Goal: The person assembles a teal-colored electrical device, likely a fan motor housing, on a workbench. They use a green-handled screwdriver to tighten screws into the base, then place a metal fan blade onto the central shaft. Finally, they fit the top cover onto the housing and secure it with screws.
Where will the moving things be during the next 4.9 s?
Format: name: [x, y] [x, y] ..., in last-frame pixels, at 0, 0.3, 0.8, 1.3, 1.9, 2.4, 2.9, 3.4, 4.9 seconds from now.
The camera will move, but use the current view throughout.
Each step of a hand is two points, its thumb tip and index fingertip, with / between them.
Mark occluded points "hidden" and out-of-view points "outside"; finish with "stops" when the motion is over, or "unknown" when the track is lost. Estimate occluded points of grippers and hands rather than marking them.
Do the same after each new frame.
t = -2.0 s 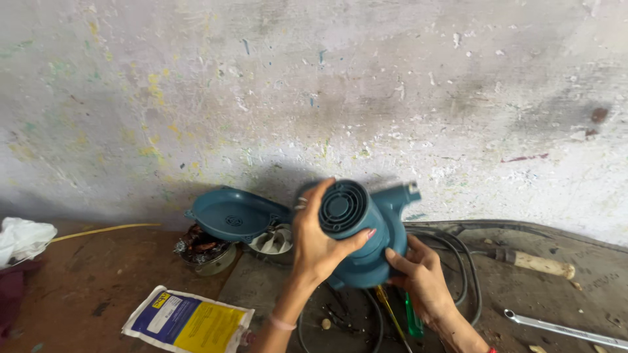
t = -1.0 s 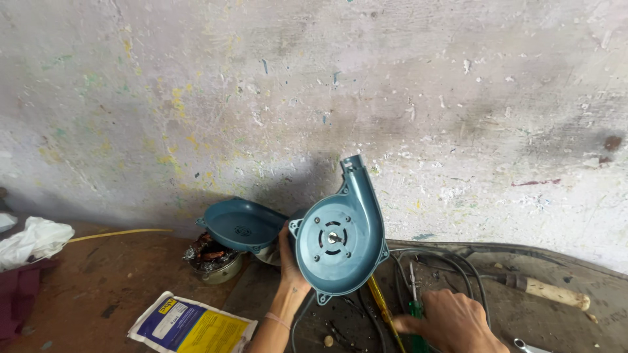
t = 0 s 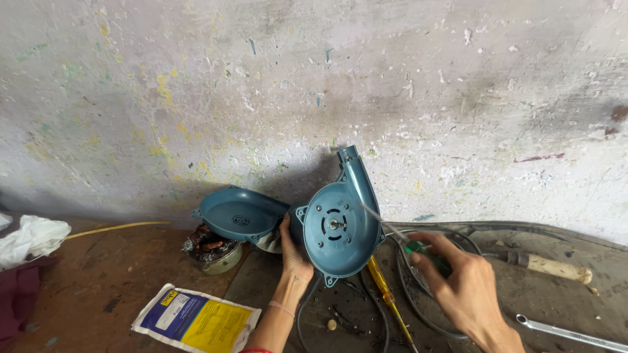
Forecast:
green-handled screwdriver: [415, 247] [425, 271] [427, 280] [429, 292] stops
yellow-handled screwdriver: [387, 296] [387, 296] [385, 279] [427, 253] [349, 274] [387, 270] [364, 263] [374, 211] [389, 198]
right hand: [421, 259]/[418, 242] [422, 268]/[434, 263] [393, 271]/[399, 273] [446, 242]/[443, 236] [384, 278]/[376, 262] [408, 268]/[409, 256] [384, 268]/[376, 250] [389, 214]/[383, 204] [388, 210]/[386, 197]

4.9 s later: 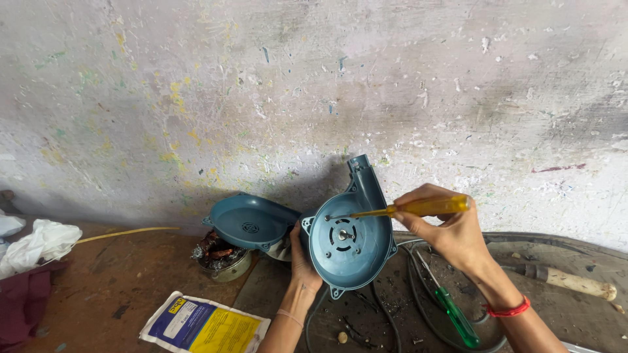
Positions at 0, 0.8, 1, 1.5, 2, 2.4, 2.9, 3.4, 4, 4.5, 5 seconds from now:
teal blower motor housing with handle: [347, 237] [347, 235] [350, 232] [385, 244] [377, 244] [377, 249] [377, 249] [374, 248] [375, 249] [371, 250] [376, 251]
yellow-handled screwdriver: [404, 209] [419, 181] [440, 186] [463, 277] stops
left hand: [296, 225]/[322, 221] [295, 223]/[323, 219] [297, 224]/[327, 223] [324, 233]/[359, 240] [323, 228]/[346, 226] [338, 233]/[347, 226] [337, 224]/[338, 210] [356, 219]/[350, 195] [352, 212]/[342, 218] [351, 213]/[331, 224] [343, 218]/[331, 227]
right hand: [400, 218]/[398, 205] [428, 174]/[423, 171] [449, 168]/[456, 154] [432, 220]/[427, 228] [414, 216]/[410, 200] [417, 221]/[409, 201] [417, 215]/[408, 186] [414, 218]/[404, 186] [405, 216]/[405, 189] [434, 276]/[412, 233] [414, 263]/[408, 232]

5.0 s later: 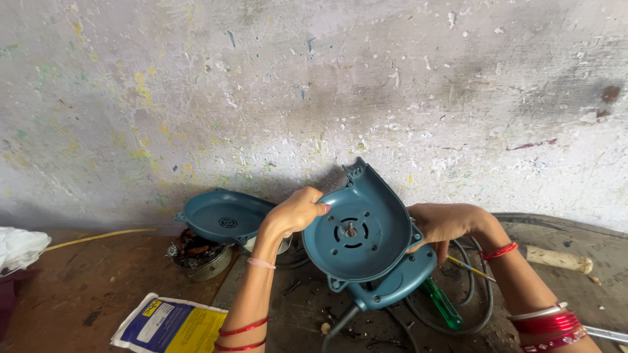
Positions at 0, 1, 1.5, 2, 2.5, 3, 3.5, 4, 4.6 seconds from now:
teal blower motor housing with handle: [359, 240] [356, 249] [352, 246] [342, 245] [356, 250] [358, 251] [356, 253] [352, 255] [355, 249]
left hand: [325, 208]/[313, 218] [313, 231]/[298, 233] [305, 232]/[293, 235] [299, 232]/[290, 233] [326, 218]/[324, 205] [338, 209]/[335, 208] [338, 211]/[336, 207] [321, 198]/[306, 212] [263, 235]/[259, 220]
right hand: [398, 249]/[391, 219] [417, 215]/[410, 207] [406, 245]/[401, 227] [398, 263]/[381, 235] [432, 249]/[427, 244] [368, 221]/[355, 208] [347, 242]/[341, 232] [347, 249]/[353, 238] [364, 210]/[368, 206]

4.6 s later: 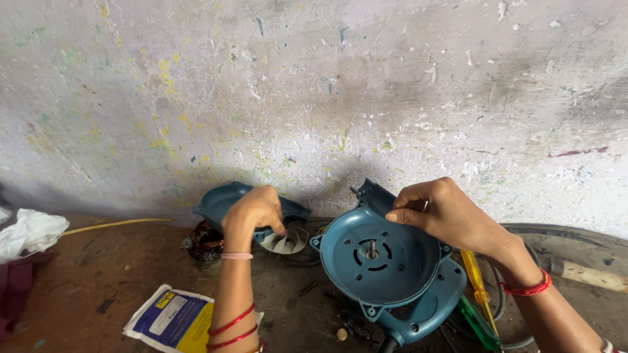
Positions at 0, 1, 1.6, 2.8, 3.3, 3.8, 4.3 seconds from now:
teal blower cover: [234, 208] [348, 158] [382, 206] [500, 231] [485, 243] stops
gray metal fan impeller: [285, 239] [285, 239] [285, 239] [281, 235] [293, 179] [372, 198] [369, 240]
left hand: [279, 236]/[275, 219] [285, 132]/[283, 115] [329, 187]/[309, 150] [281, 231]/[271, 203] [297, 178]/[284, 145] [369, 192]/[363, 164] [353, 243]/[340, 212]
right hand: [389, 217]/[393, 212] [406, 186]/[405, 137] [411, 177]/[410, 171] [504, 173]/[491, 183] [475, 183]/[477, 186] [388, 223]/[388, 163] [385, 238]/[368, 208]

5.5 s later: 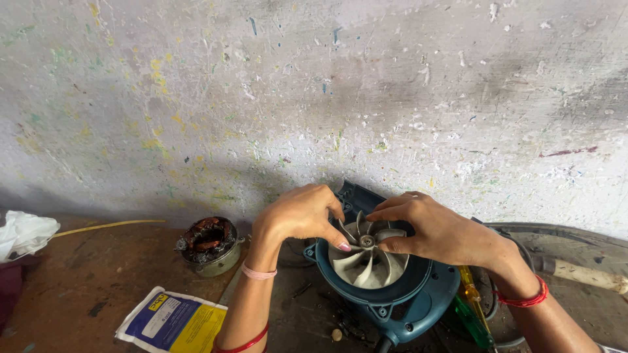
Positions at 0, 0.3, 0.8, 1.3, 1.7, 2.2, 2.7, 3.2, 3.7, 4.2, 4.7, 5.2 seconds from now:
left hand: [340, 250]/[337, 220] [340, 252]/[336, 222] [332, 235]/[331, 205] [330, 231]/[329, 207] [323, 233]/[329, 206] [323, 233]/[329, 205] [322, 234]/[329, 205] [324, 236]/[331, 206] [323, 234]/[330, 205] [324, 233]/[330, 203] [325, 234]/[330, 204] [322, 236]/[329, 211]
right hand: [384, 251]/[364, 215] [381, 255]/[365, 218] [394, 220]/[386, 210] [410, 215]/[389, 209] [410, 219]/[381, 210] [409, 211]/[382, 205] [403, 207]/[372, 198] [422, 206]/[397, 203] [407, 207]/[384, 205] [408, 208]/[378, 201] [405, 213]/[380, 207] [405, 215]/[383, 213]

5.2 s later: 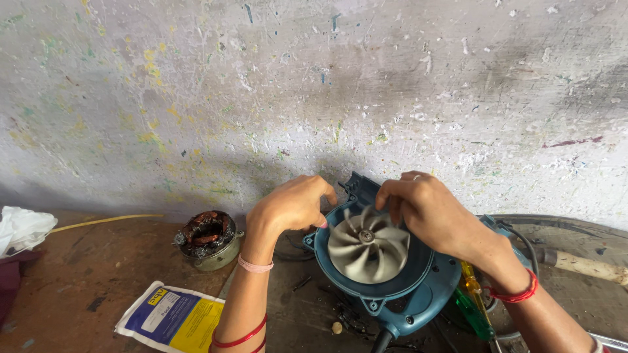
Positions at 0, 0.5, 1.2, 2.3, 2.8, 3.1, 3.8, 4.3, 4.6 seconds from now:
teal blower cover: [496, 232] [496, 232] [496, 232] [496, 232] [496, 232] [496, 232] [480, 238] [468, 240] [468, 239]
left hand: [321, 228]/[328, 203] [322, 220]/[329, 203] [351, 262]/[350, 219] [320, 237]/[320, 214] [309, 228]/[303, 217] [314, 230]/[302, 221] [312, 230]/[316, 212] stops
right hand: [406, 207]/[383, 205] [404, 199]/[390, 193] [406, 242]/[382, 202] [423, 223]/[424, 216] [430, 215]/[420, 210] [452, 207]/[444, 192] [489, 236]/[474, 214] [488, 260]/[471, 226] [486, 248]/[467, 216]

